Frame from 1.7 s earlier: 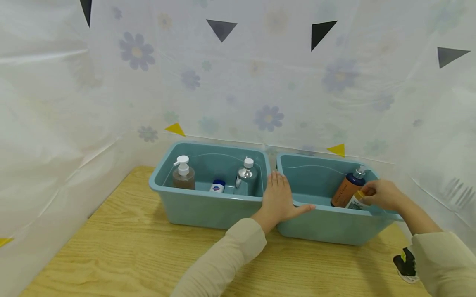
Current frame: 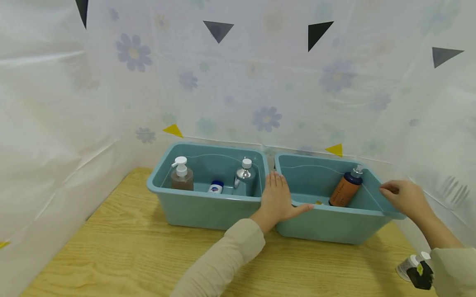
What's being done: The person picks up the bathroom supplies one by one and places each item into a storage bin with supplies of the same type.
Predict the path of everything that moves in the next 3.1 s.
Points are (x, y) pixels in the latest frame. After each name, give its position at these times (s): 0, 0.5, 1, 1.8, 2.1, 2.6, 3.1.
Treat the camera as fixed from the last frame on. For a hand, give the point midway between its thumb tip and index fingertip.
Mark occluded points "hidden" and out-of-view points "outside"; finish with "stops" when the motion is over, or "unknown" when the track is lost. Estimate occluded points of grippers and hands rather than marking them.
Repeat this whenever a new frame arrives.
right hand: (381, 191) (394, 191) (412, 197) (428, 211) (429, 218) (425, 226) (419, 234)

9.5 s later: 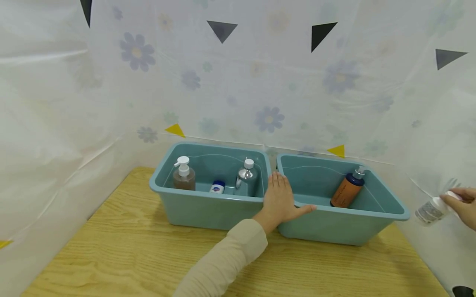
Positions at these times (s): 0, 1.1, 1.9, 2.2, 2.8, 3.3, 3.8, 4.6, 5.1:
small clear bottle with white pump top: (435, 209) (410, 198) (390, 198) (383, 200) (376, 204) (367, 205) stops
right hand: (451, 192) (425, 183) (399, 184) (390, 187) (381, 194) (371, 198) (372, 199) stops

